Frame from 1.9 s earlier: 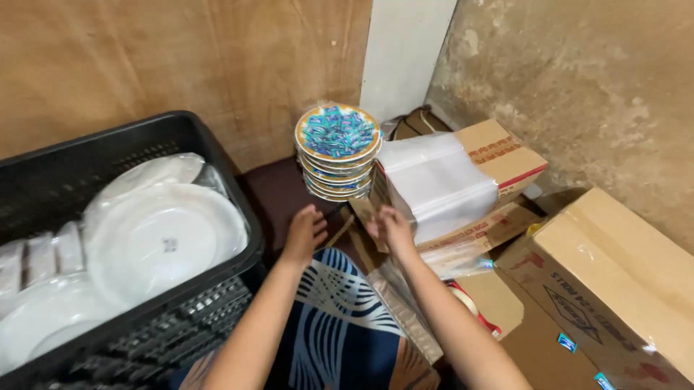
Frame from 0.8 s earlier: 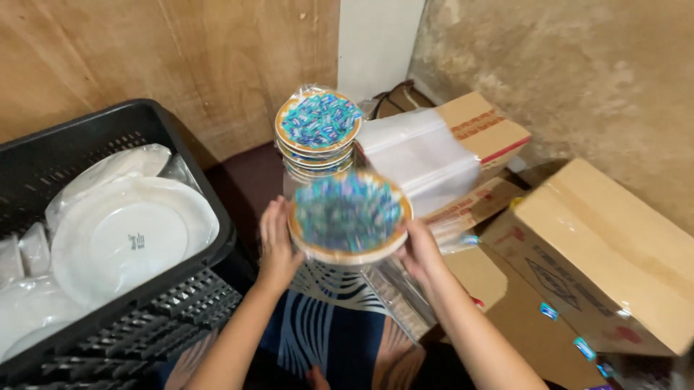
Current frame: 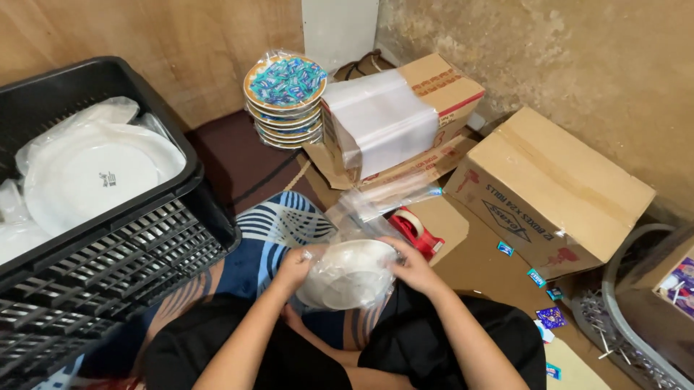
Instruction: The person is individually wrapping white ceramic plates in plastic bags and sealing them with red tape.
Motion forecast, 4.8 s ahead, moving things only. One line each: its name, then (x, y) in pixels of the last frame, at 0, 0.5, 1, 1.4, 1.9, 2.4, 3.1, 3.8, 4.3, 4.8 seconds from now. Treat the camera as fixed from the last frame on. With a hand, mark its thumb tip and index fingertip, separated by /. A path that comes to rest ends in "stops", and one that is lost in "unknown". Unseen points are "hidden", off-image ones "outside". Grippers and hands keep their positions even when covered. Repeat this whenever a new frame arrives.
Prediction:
left hand: (321, 254)/(330, 248) (338, 293)/(332, 234) (307, 224)/(308, 220) (291, 218)/(293, 207) (325, 238)/(336, 238) (313, 219)/(320, 222) (310, 220)/(308, 223) (313, 238)/(301, 236) (311, 235)/(309, 225) (318, 239)/(321, 223)
right hand: (386, 266)/(379, 236) (389, 239)/(388, 221) (416, 222)/(414, 218) (430, 210)/(428, 203) (414, 189)/(411, 170) (378, 230)/(376, 234) (381, 229)/(381, 223) (308, 203)/(319, 206) (321, 191)/(323, 192) (303, 154)/(320, 184)

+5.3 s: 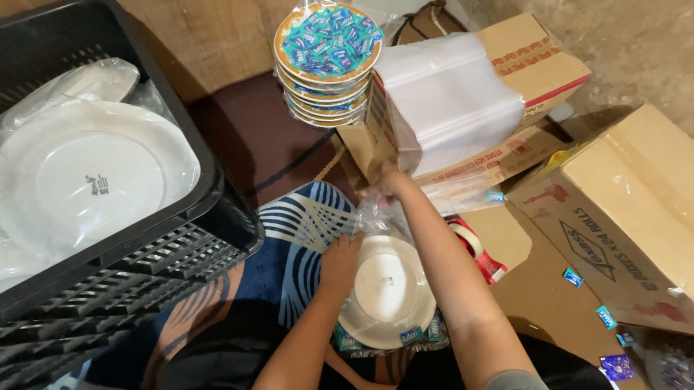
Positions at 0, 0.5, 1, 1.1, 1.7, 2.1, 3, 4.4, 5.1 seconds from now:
orange-rimmed white plate of candies in a clear bag: (383, 290) (386, 289) (369, 295) (370, 296) (373, 299) (370, 299) stops
left hand: (351, 247)/(361, 232) (354, 244)/(364, 229) (348, 248)/(351, 232) (350, 242)/(355, 229) (390, 212)/(377, 207) (370, 201)/(368, 199) (363, 203)/(358, 198) (368, 217)/(361, 209) (352, 220)/(362, 212)
right hand: (361, 198)/(377, 178) (424, 252)/(435, 244) (410, 252)/(417, 248) (410, 242)/(416, 237) (387, 233)/(389, 232) (382, 238)/(382, 223) (388, 216)/(390, 210) (385, 211)/(376, 213) (383, 218)/(373, 210)

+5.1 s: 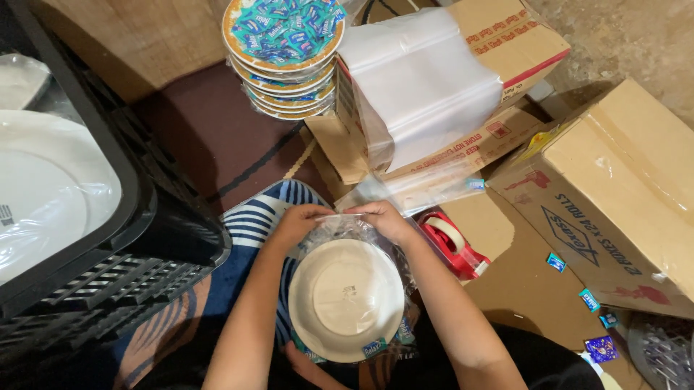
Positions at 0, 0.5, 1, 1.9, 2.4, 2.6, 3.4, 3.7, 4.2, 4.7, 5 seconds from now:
orange-rimmed white plate of candies in a clear bag: (346, 299) (346, 299) (346, 298) (345, 297) (347, 298) (345, 297) (349, 308) (349, 309) (347, 279) (349, 303) (343, 310)
left hand: (323, 222)/(334, 212) (316, 222)/(336, 216) (333, 229)/(331, 218) (328, 231)/(323, 232) (326, 245)/(325, 236) (325, 241)/(326, 227) (330, 249)/(331, 251) (331, 251)/(335, 245) (341, 239)/(327, 252) (377, 262)/(372, 243) (359, 285)/(354, 270)
right hand: (356, 217)/(345, 209) (347, 226)/(342, 214) (346, 229)/(342, 215) (351, 230)/(352, 229) (351, 236)/(351, 227) (353, 240)/(352, 230) (362, 260)/(355, 248) (362, 251)/(358, 245) (372, 246)/(366, 245) (383, 291)/(374, 273) (359, 318)/(356, 300)

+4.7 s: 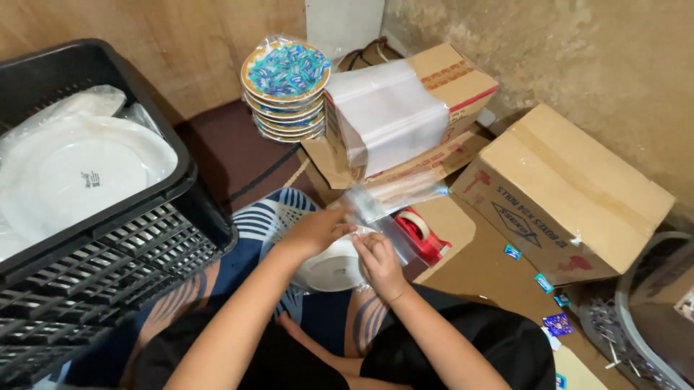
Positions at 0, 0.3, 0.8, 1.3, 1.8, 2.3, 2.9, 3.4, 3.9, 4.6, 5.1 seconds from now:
orange-rimmed white plate of candies in a clear bag: (334, 261) (329, 267) (321, 246) (332, 240) stops
left hand: (354, 226)/(352, 218) (341, 242)/(338, 238) (325, 219)/(323, 221) (342, 225)/(331, 226) stops
right hand: (360, 251)/(353, 237) (342, 279)/(339, 259) (332, 253)/(326, 235) (344, 264)/(332, 248) (433, 240)/(436, 235) (430, 238)/(424, 234) (441, 251)/(432, 245) (437, 244)/(427, 232) (449, 251)/(450, 241) (448, 264)/(450, 260) (446, 264)/(446, 260)

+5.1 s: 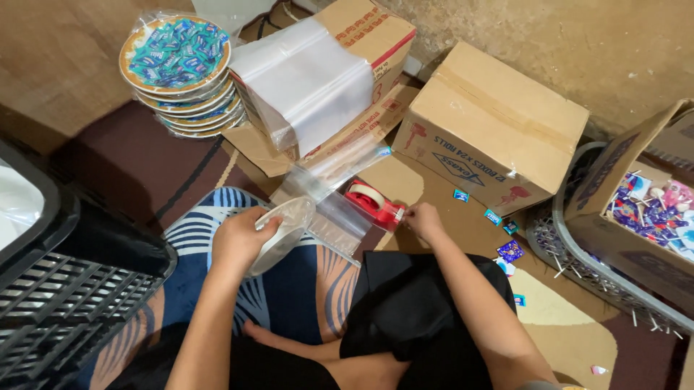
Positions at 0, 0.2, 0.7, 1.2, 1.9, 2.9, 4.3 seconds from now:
orange-rimmed white plate of candies in a clear bag: (281, 235) (278, 235) (281, 232) (280, 233) (285, 233) (274, 230) (269, 227)
left hand: (279, 218)/(270, 223) (277, 218)/(268, 222) (282, 217)/(271, 221) (281, 218)/(273, 224) (288, 221)/(275, 226) (269, 213)/(258, 217) (264, 207)/(256, 219)
right hand: (403, 221)/(403, 217) (403, 224)/(403, 222) (327, 209)/(326, 198) (301, 209)/(310, 203) (301, 214)/(313, 216) (287, 247)/(313, 236) (305, 216)/(298, 198)

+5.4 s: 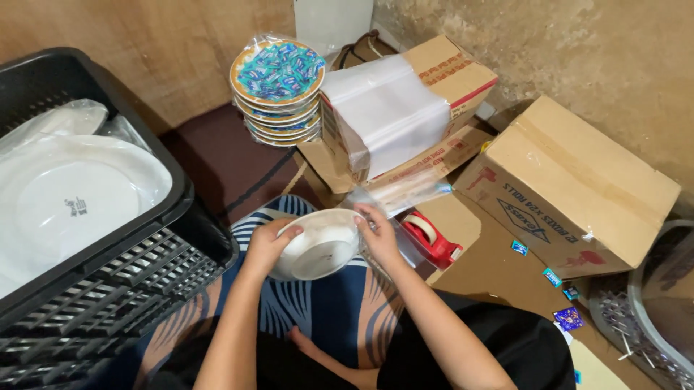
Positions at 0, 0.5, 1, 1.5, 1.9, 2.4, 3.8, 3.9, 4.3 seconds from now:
orange-rimmed white plate of candies in a clear bag: (318, 245) (319, 246) (323, 243) (333, 243) stops
left hand: (302, 227)/(301, 223) (311, 225)/(309, 223) (319, 224)/(312, 227) stops
right hand: (355, 218)/(356, 205) (313, 224)/(317, 229) (330, 249)/(323, 233) (447, 234)/(445, 232) (435, 243)/(436, 242) (442, 241)/(437, 236) (452, 249)/(454, 244) (449, 249)/(449, 237) (459, 255)/(445, 248)

